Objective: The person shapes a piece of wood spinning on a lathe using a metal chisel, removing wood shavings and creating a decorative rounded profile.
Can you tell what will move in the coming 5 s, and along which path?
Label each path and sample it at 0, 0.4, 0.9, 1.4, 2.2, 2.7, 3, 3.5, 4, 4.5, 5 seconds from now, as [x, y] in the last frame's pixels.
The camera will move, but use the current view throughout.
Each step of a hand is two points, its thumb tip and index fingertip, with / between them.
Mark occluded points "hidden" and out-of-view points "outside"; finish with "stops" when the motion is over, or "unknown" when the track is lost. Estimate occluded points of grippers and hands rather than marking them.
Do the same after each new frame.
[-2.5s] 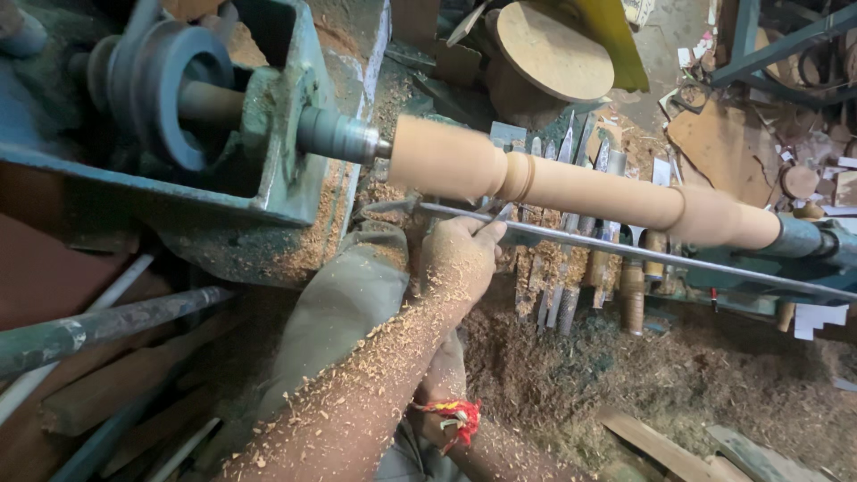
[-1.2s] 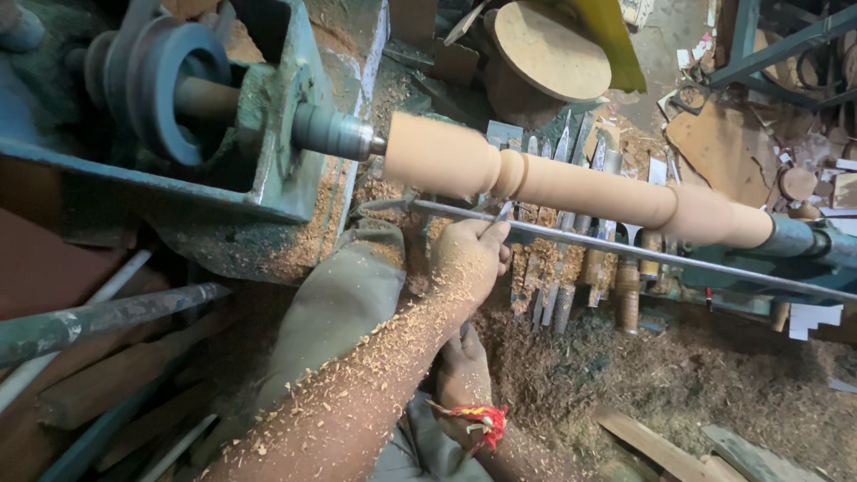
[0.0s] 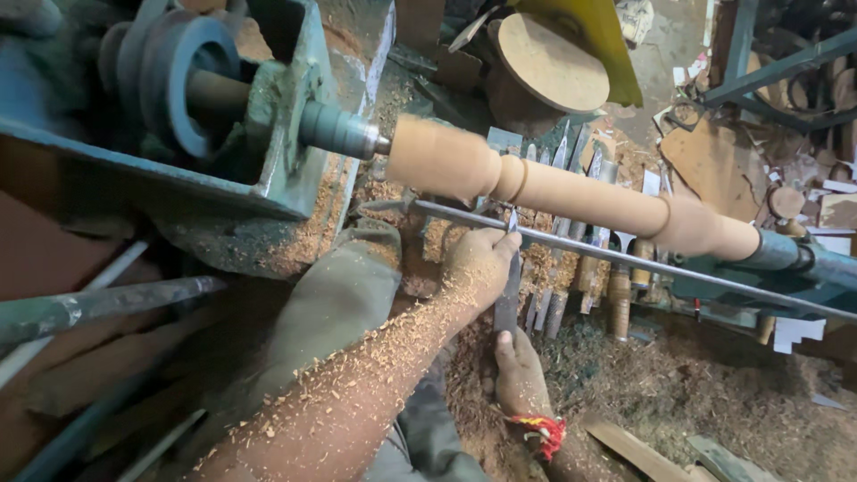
flat metal chisel: [508, 291] [514, 292] [518, 291] [516, 291] [526, 286] [529, 283] [520, 286] [521, 286] [509, 291] [504, 290] [502, 297]
right hand: [503, 331]/[490, 340] [512, 328]/[500, 338] [515, 326]/[509, 342] [515, 328]/[510, 343] [526, 323]/[518, 333] [532, 322]/[526, 336] [521, 325]/[513, 335] [522, 323]/[512, 332] [503, 328]/[496, 344] [497, 326]/[490, 341] [494, 334]/[484, 348]

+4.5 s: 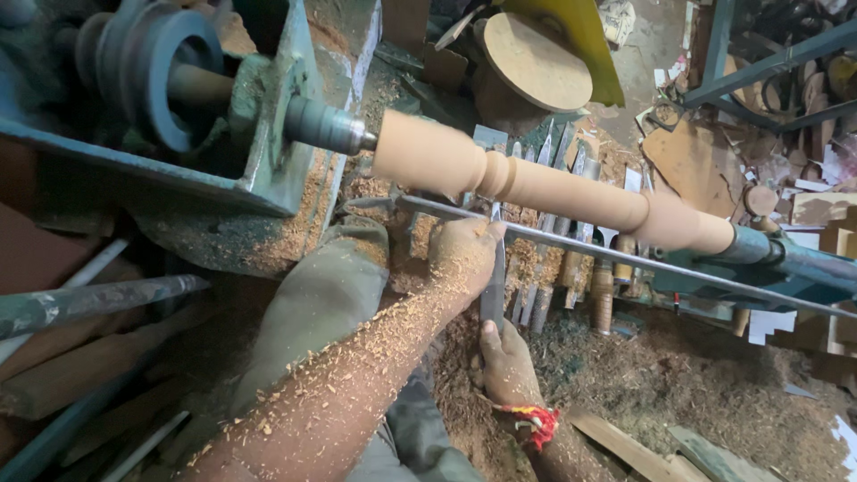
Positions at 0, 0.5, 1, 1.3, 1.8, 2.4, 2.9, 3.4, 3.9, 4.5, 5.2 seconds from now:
flat metal chisel: [493, 287] [491, 293] [491, 292] [490, 291] [487, 292] [522, 316] [546, 319] [535, 300] stops
left hand: [502, 225]/[494, 238] [504, 234]/[497, 245] [509, 233]/[500, 245] [510, 233]/[497, 247] [508, 232]/[497, 244] [532, 259]/[522, 282] [564, 269]/[569, 279] [555, 247]/[559, 257] stops
right hand: [486, 322]/[480, 337] [483, 330]/[473, 344] [479, 325]/[467, 344] [477, 324]/[463, 334] [473, 323]/[462, 339] [516, 358]/[512, 355] [532, 358]/[523, 363] [518, 335]/[507, 342] [518, 333]/[507, 341] [517, 332]/[505, 339] [514, 325]/[499, 335]

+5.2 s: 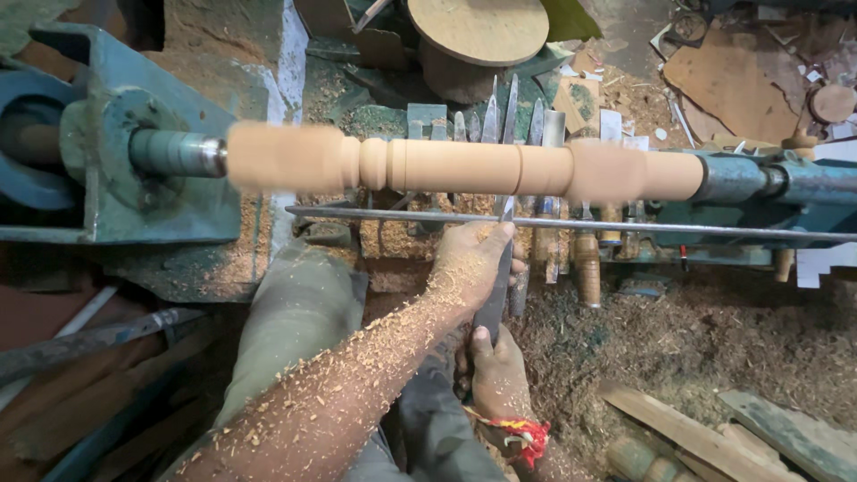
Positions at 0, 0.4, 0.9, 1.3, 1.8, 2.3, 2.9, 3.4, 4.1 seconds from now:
flat metal chisel: [494, 293] [477, 294] [471, 295] [468, 297] [473, 299] [470, 294] stops
left hand: [507, 226]/[516, 237] [496, 237]/[506, 249] [495, 235]/[503, 252] [497, 235]/[501, 251] [503, 237]/[510, 249] [498, 235]/[507, 246] [493, 237]/[499, 247] [489, 236]/[495, 249] [497, 234]/[499, 248]
right hand: [480, 324]/[466, 337] [456, 327]/[442, 337] [449, 322]/[434, 327] [443, 318]/[430, 326] [449, 317]/[435, 329] [441, 317]/[427, 318] [437, 322]/[426, 327] [434, 321]/[423, 320] [437, 318]/[427, 317]

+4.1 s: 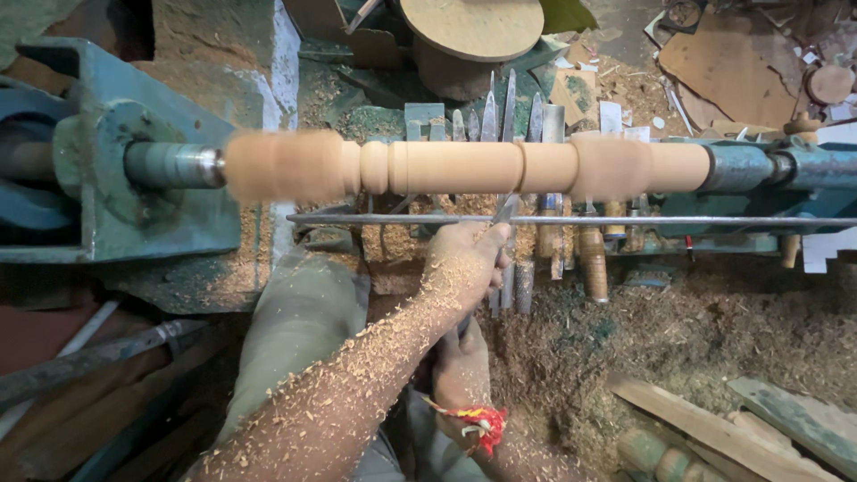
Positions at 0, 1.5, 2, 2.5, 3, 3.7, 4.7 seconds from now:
flat metal chisel: [474, 289] [503, 284] [517, 284] [557, 275] [573, 265] stops
left hand: [505, 229]/[506, 242] [514, 223]/[521, 242] [527, 220]/[533, 243] [544, 210]/[558, 233] [550, 206]/[560, 240] [549, 206]/[560, 234] [551, 206]/[553, 238]
right hand: [446, 314]/[435, 314] [490, 320]/[480, 329] [505, 320]/[498, 332] [564, 310]/[560, 332] [585, 299]/[586, 324] [590, 295]/[590, 314] [583, 298]/[586, 323]

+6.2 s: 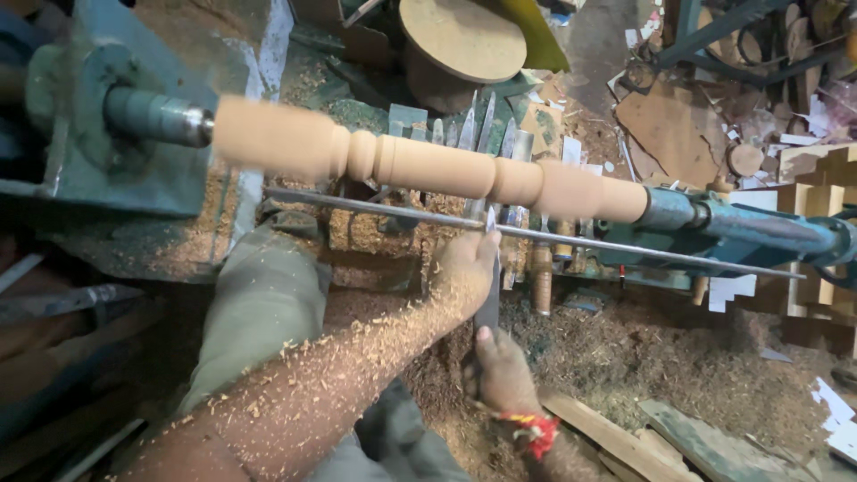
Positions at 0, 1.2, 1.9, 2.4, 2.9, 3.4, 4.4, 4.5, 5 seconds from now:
flat metal chisel: [489, 295] [516, 279] [517, 283] [515, 280] [508, 287] [510, 285] [490, 295] stops
right hand: [485, 327]/[476, 347] [523, 316]/[518, 335] [521, 318]/[520, 342] [521, 313]/[519, 335] [511, 323]/[505, 342] [513, 318]/[511, 344] [487, 330]/[469, 348] [485, 326]/[468, 345] [480, 324]/[469, 343]

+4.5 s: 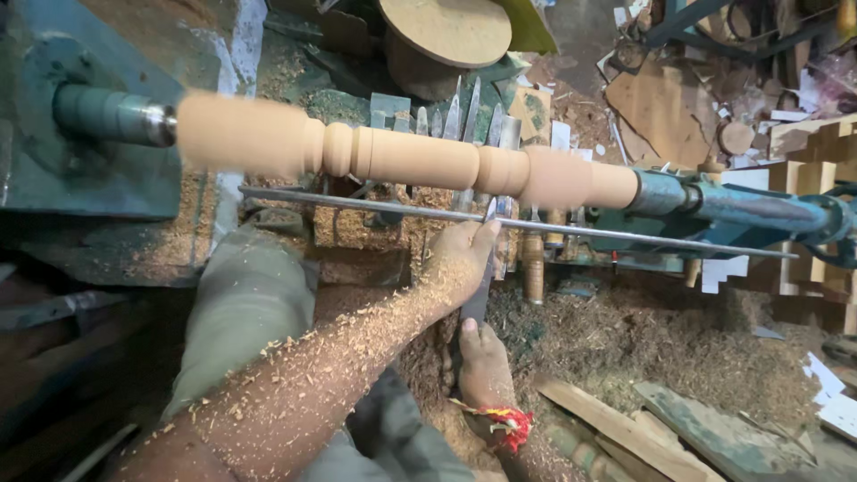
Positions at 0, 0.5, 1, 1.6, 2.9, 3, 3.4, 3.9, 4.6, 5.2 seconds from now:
flat metal chisel: [477, 287] [477, 285] [475, 285] [474, 284] [455, 288] [450, 291] [446, 288] [444, 287] [454, 285] [460, 283]
right hand: [472, 320]/[455, 340] [466, 318]/[456, 338] [466, 320]/[451, 339] [465, 318]/[452, 338] [443, 310]/[419, 331] [438, 312]/[416, 333] [435, 308]/[410, 323] [429, 307]/[406, 325] [438, 302]/[414, 319] [447, 301]/[423, 318]

